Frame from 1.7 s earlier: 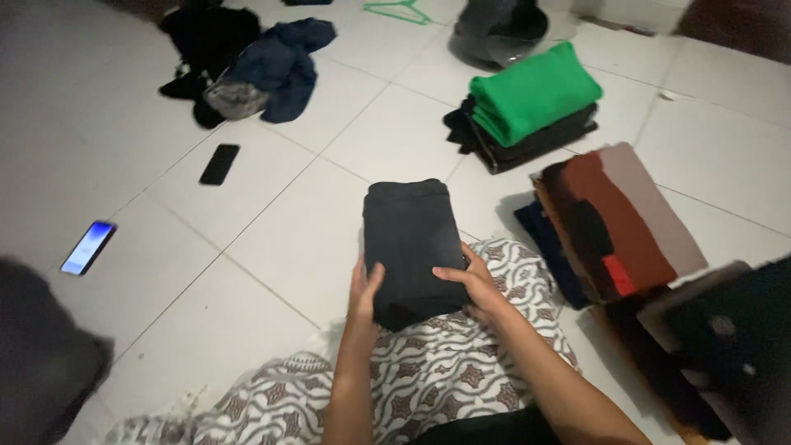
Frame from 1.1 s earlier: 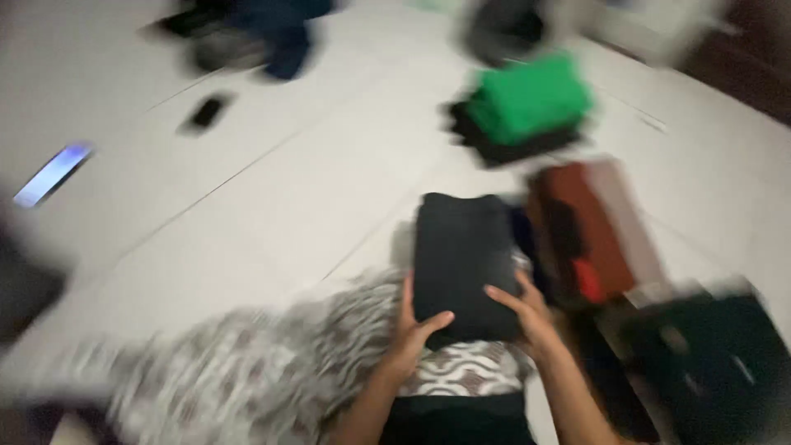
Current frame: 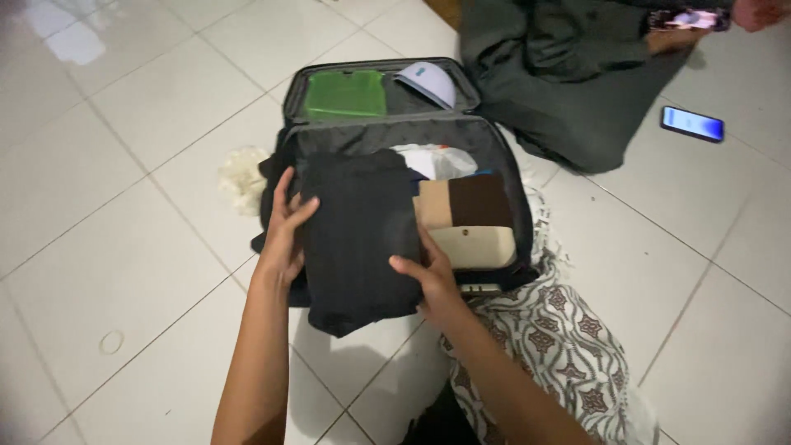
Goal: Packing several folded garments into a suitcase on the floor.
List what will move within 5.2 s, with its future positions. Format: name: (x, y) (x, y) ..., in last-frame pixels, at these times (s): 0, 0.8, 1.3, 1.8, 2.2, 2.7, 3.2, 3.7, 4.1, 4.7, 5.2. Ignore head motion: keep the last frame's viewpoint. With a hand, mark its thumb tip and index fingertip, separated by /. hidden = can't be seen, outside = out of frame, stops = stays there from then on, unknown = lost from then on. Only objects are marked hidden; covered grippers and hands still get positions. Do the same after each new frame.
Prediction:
folded charcoal garment: (358, 237) (335, 196) hidden hidden hidden hidden hidden (293, 217) stops
folded dark green garment: outside outside outside outside outside outside outside (430, 276) (389, 218) (377, 205) hidden
left hand: (318, 206)/(293, 167) (345, 226)/(335, 192) (715, 407)/(731, 398) outside outside outside outside (363, 256)/(379, 248) (340, 228)/(340, 223) (368, 218)/(380, 214) (526, 245)/(531, 229)
right hand: (391, 263)/(401, 228) (418, 240)/(418, 230) outside outside unknown

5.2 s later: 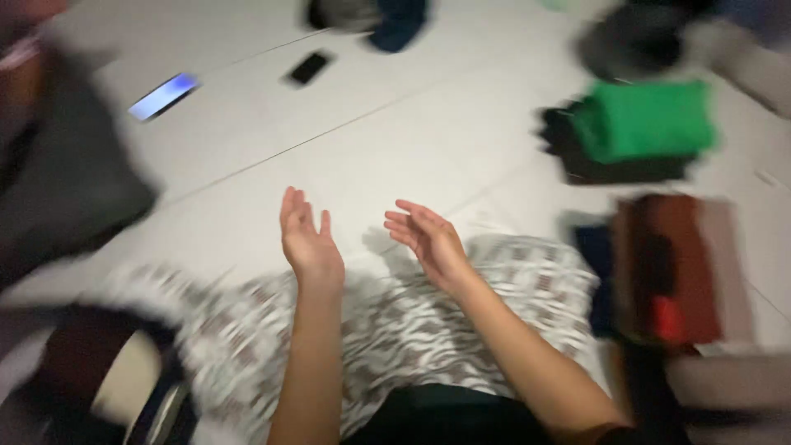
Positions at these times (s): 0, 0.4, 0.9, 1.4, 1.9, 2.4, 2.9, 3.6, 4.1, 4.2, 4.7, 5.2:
folded beige garment with black stripes: (732, 381) (732, 381) (732, 381) (675, 442) outside (693, 303) (338, 200) (143, 287) (124, 298) (124, 314) (108, 304) (96, 315)
left hand: (297, 210)/(283, 189) (638, 266)/(644, 254) outside outside outside/(770, 424) outside/(736, 258) (222, 291)/(209, 265) (135, 372)/(132, 391) outside outside outside (18, 362)/outside
right hand: (418, 210)/(400, 200) (770, 369)/(741, 339) outside outside outside outside (385, 229)/(387, 212) outside outside outside outside (28, 355)/outside

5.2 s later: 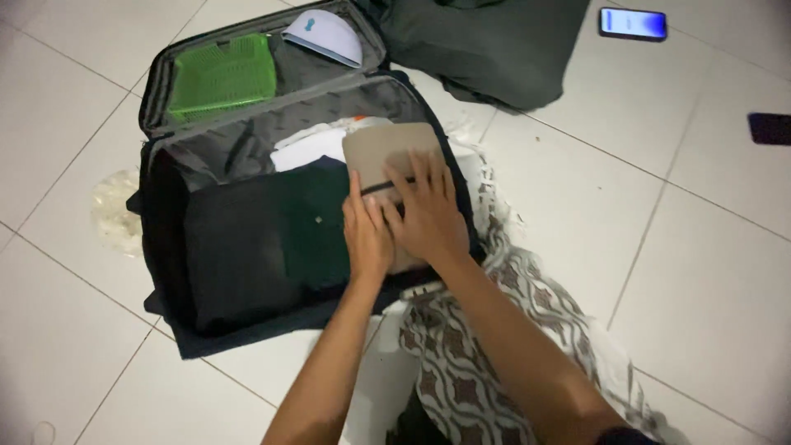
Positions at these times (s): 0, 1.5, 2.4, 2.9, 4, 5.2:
folded beige garment with black stripes: (404, 192) hidden hidden hidden (401, 290) (401, 290)
folded rust and taupe cloth: outside outside outside outside (488, 382) (310, 275)
left hand: (372, 196)/(354, 170) outside outside outside (350, 323)/(381, 304) (312, 249)/(288, 225)
right hand: (384, 200)/(388, 160) outside outside outside (552, 361)/(601, 297) (341, 296)/(327, 247)

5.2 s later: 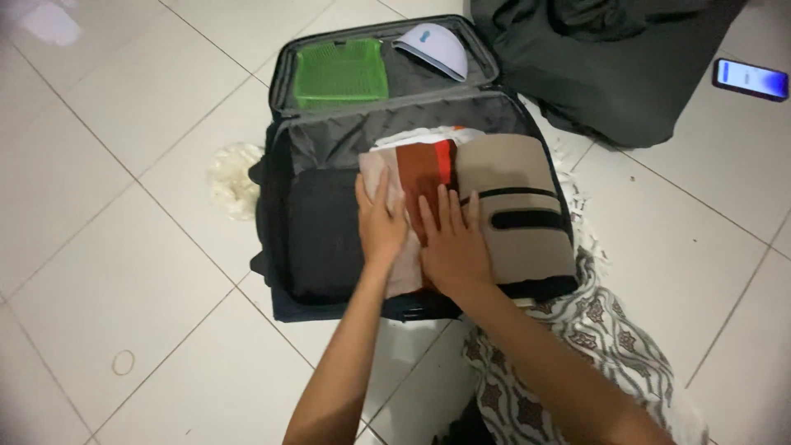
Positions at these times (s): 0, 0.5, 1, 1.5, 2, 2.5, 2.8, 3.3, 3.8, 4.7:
folded rust and taupe cloth: (410, 204) (415, 219) (387, 214) stops
folded orange patterned cloth: hidden hidden hidden outside outside outside outside outside (543, 308) (303, 204)
left hand: (404, 194)/(388, 167) (451, 198)/(436, 168) (569, 227)/(568, 206) outside outside outside outside outside (460, 256)/(467, 233) (332, 216)/(310, 187)
right hand: (421, 244)/(423, 192) (460, 237)/(479, 192) (668, 295)/(630, 259) outside outside outside outside outside (608, 300)/(606, 247) (344, 237)/(340, 205)

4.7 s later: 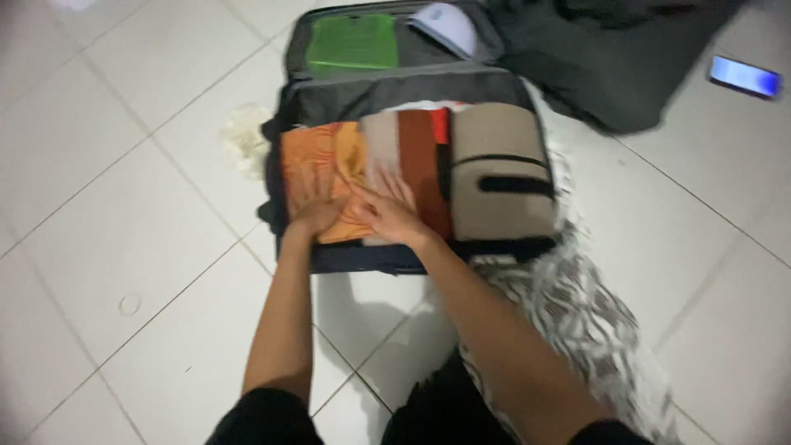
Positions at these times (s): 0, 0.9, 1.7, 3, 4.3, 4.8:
folded orange patterned cloth: (324, 179) hidden hidden (317, 210) hidden hidden
folded multicolour striped cloth: outside outside outside (465, 224) (332, 153) (318, 196)
left hand: (350, 193)/(330, 165) outside outside (429, 240)/(431, 190) (366, 159)/(357, 138) (506, 229)/(512, 216)
right hand: (363, 213)/(360, 182) outside outside (512, 242)/(495, 236) (395, 179)/(403, 150) (663, 288)/(627, 254)

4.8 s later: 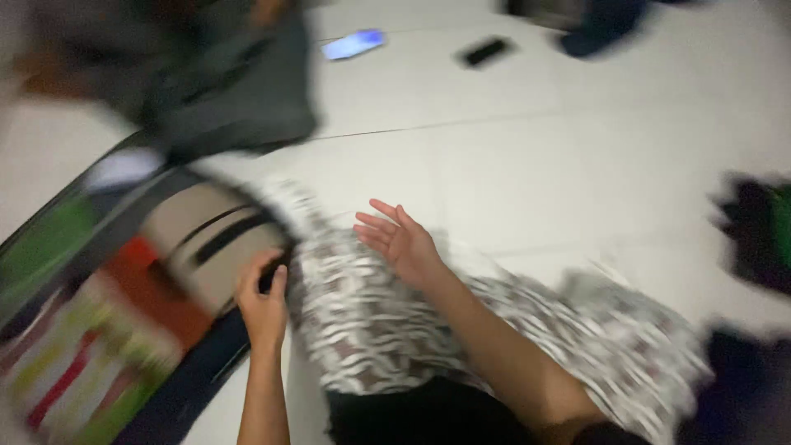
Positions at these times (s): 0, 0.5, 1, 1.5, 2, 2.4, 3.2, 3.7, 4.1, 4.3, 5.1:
folded navy buttoned garment: outside outside outside outside (751, 342) (501, 241) (172, 318) (150, 338) (157, 332) (141, 347) hidden
left hand: (281, 267)/(276, 255) (741, 308)/(752, 306) outside outside (733, 296)/(715, 295) (450, 213)/(463, 207) (148, 340)/(104, 343) (163, 328)/(134, 313) (165, 308)/(156, 297) (204, 271)/(221, 259) (720, 312)/(727, 318)
right hand: (401, 204)/(371, 201) outside outside outside outside (546, 232)/(530, 222) (200, 283)/(208, 252) (183, 336)/(157, 306) (220, 281)/(211, 260) (310, 238)/(301, 221) (789, 373)/(782, 341)

